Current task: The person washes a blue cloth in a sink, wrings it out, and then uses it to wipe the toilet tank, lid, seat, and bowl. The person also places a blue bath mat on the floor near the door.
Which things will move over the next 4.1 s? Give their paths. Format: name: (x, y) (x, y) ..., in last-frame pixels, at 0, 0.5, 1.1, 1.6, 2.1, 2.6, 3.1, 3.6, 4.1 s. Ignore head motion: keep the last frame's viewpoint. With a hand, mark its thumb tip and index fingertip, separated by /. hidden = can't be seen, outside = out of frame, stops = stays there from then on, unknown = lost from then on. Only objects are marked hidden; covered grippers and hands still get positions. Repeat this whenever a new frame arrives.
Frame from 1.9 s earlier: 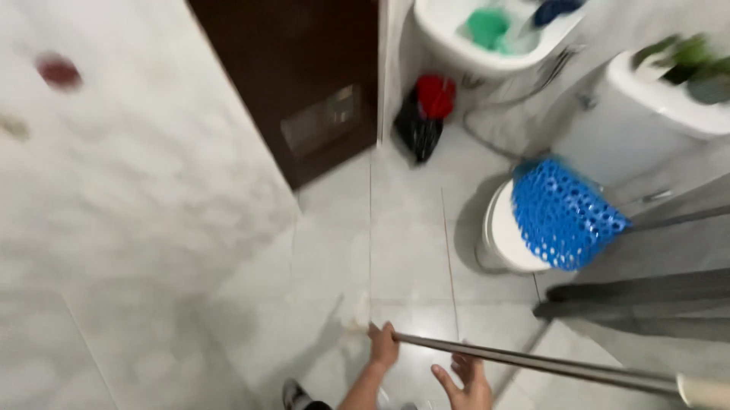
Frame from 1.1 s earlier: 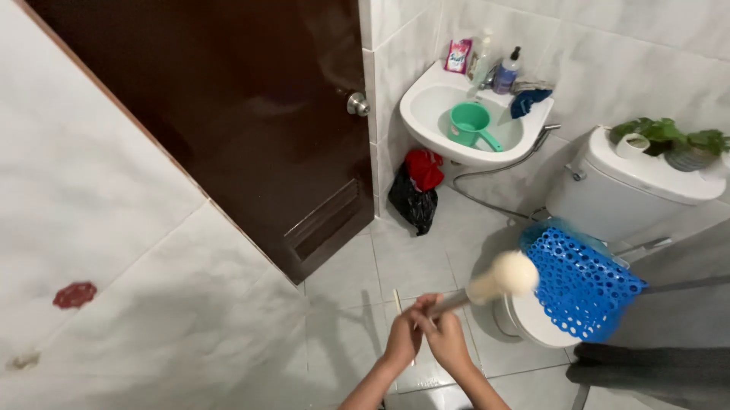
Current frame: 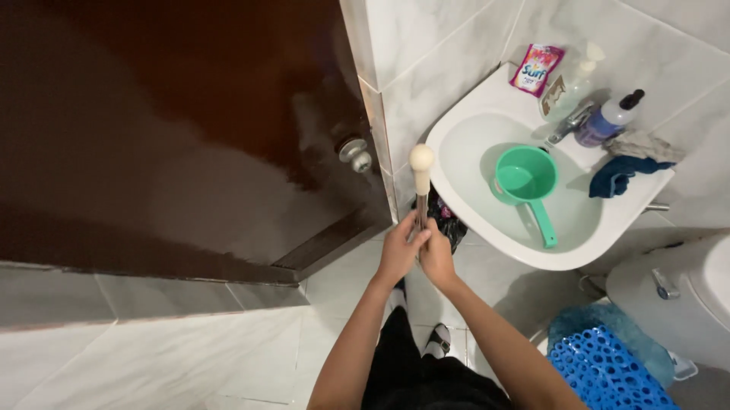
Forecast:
metal mop pole with cream knob: (422, 207) (404, 175) (379, 174) (378, 166) (377, 163) (374, 163) (379, 167) (378, 162) (368, 169)
dark brown door: (194, 142) (194, 142) (194, 142) (194, 142) (194, 142) (195, 132) (189, 124) (205, 116) (195, 126)
left hand: (430, 228)/(418, 207) (410, 188)/(405, 179) (394, 182)/(376, 172) (388, 166)/(374, 156) (390, 160)/(372, 156) (389, 159)/(372, 149) (391, 164)/(376, 155) (393, 143)/(377, 123) (394, 152)/(361, 131)
right hand: (418, 232)/(423, 232) (402, 199)/(401, 192) (388, 202)/(386, 196) (385, 203)/(382, 192) (386, 194)/(387, 191) (382, 198)/(385, 196) (385, 198)/(382, 196) (379, 197)/(378, 198) (367, 179)/(364, 173)

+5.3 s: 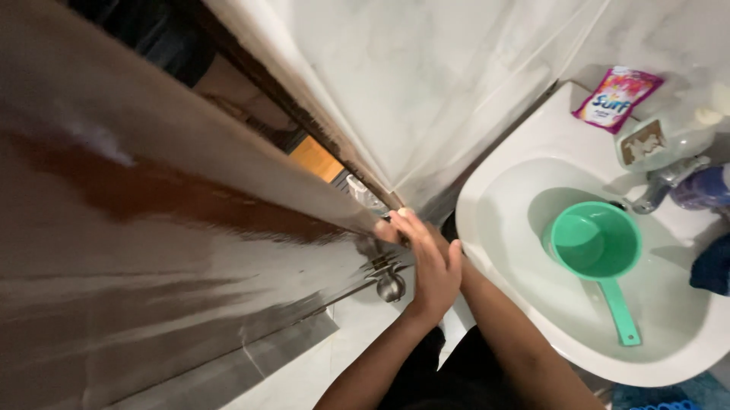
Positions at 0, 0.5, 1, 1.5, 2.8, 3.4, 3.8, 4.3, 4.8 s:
metal mop pole with cream knob: (406, 214) (399, 211) (391, 207) (406, 207) (438, 194) stops
dark brown door: (177, 233) (205, 247) (231, 215) (251, 196) (530, 181) stops
dark blue cloth: (712, 265) (712, 265) (712, 265) (712, 265) outside outside (695, 217) outside outside
chrome faucet lever: (680, 174) (680, 174) (680, 174) (680, 174) (680, 174) (680, 174) (719, 172) (713, 170) outside
left hand: (458, 237)/(411, 212) (463, 243)/(421, 214) (476, 236)/(434, 206) (490, 259)/(462, 218) (671, 264)/(677, 255) (661, 210)/(617, 228) (633, 205)/(594, 194) (633, 189)/(616, 171) (630, 218)/(633, 209)
right hand: (441, 235)/(430, 221) (457, 248)/(443, 234) (429, 234)/(415, 219) (435, 232)/(424, 216) outside outside (695, 196)/(718, 175) (702, 199)/(691, 184) (679, 225)/(687, 212)

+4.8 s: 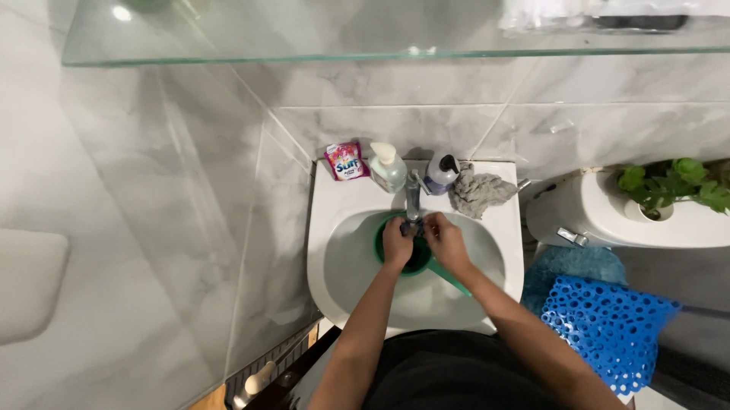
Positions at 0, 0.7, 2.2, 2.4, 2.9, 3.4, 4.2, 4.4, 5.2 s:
dark blue cloth: (415, 232) (418, 232) (409, 258) (413, 249) (415, 246) (421, 245) stops
left hand: (410, 229)/(407, 222) (429, 242)/(404, 213) (403, 229)/(404, 237) (402, 233)/(392, 242) (407, 239)/(400, 233) (397, 231)/(394, 230) (415, 218)/(420, 217) (411, 213)/(418, 224) (421, 252)/(418, 242)
right hand: (427, 230)/(423, 219) (418, 224)/(426, 223) (405, 240)/(414, 240) (419, 228)/(422, 232) (413, 232)/(418, 224) (429, 222)/(427, 221) (433, 217)/(431, 216) (436, 199)/(438, 188) (436, 220)/(432, 206)

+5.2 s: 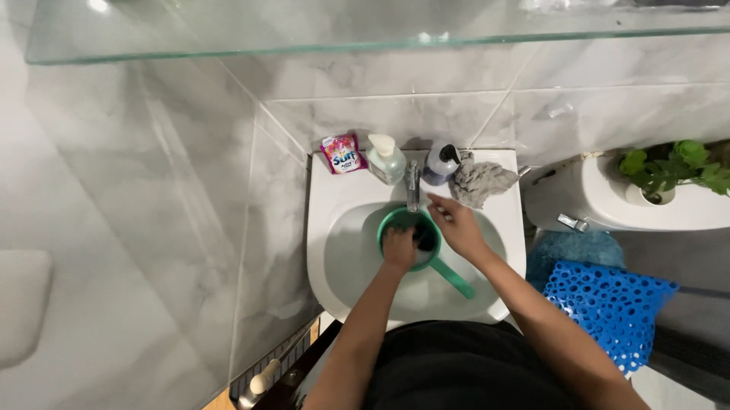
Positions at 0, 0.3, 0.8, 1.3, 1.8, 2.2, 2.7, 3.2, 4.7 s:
dark blue cloth: (421, 236) (422, 244) (415, 235) (427, 251) (411, 242) (424, 245) (406, 232) (423, 250) (414, 250)
left hand: (417, 243)/(414, 234) (428, 236)/(423, 237) (392, 223)/(402, 221) (420, 218)/(420, 230) (411, 260)/(414, 247) (426, 241)/(422, 242) (382, 218)/(364, 220) (424, 225)/(392, 222) (393, 228)/(391, 228)
right hand: (432, 213)/(428, 198) (440, 249)/(437, 220) (402, 240)/(416, 237) (431, 209)/(429, 229) (447, 258)/(434, 254) (446, 271)/(450, 245) (410, 252)/(423, 228) (440, 228)/(433, 222) (448, 232)/(448, 241)

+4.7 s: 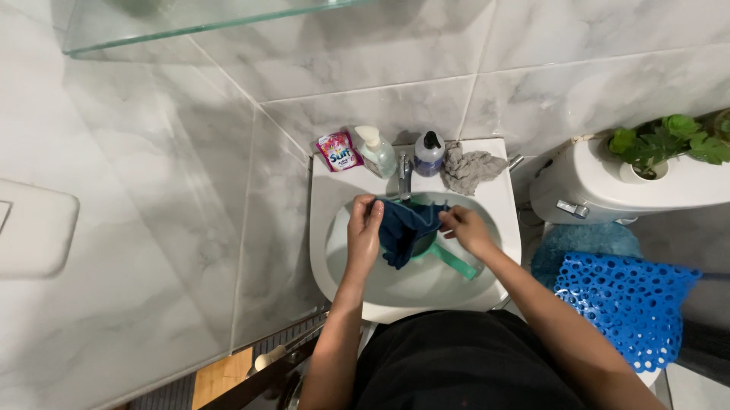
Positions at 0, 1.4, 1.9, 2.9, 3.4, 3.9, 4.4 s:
dark blue cloth: (406, 229) (415, 218) (452, 195) (425, 228) (413, 221) (400, 233) (406, 225)
left hand: (381, 203)/(381, 205) (421, 199)/(423, 189) (434, 231)/(426, 220) (413, 200)/(403, 202) (396, 204)/(401, 210) (390, 198)/(396, 209) (409, 230)/(398, 220)
right hand: (441, 213)/(443, 223) (418, 215)/(422, 202) (464, 172)/(473, 169) (439, 196)/(427, 212) (400, 219)/(406, 217) (389, 231)/(402, 223) (442, 216)/(442, 214)

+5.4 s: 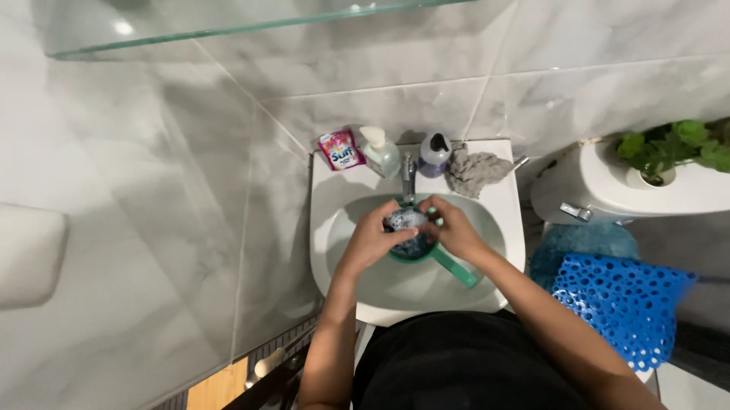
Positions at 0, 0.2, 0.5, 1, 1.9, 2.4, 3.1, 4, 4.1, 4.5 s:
dark blue cloth: (408, 227) (411, 226) (420, 233) (434, 235) (432, 227) (427, 229) (422, 253) (415, 236) stops
left hand: (420, 231)/(405, 208) (413, 233)/(400, 207) (416, 247)/(419, 233) (455, 248)/(435, 229) (442, 220)/(409, 197) (422, 200)/(433, 199) (446, 245)/(439, 239) (414, 242)/(408, 225) stops
right hand: (419, 225)/(421, 207) (423, 223)/(425, 209) (459, 230)/(456, 220) (448, 204)/(440, 216) (451, 204)/(439, 222) (414, 221)/(426, 227) (386, 273)/(394, 281) (439, 251)/(436, 246) (442, 255)/(439, 250) (451, 260)/(448, 254)

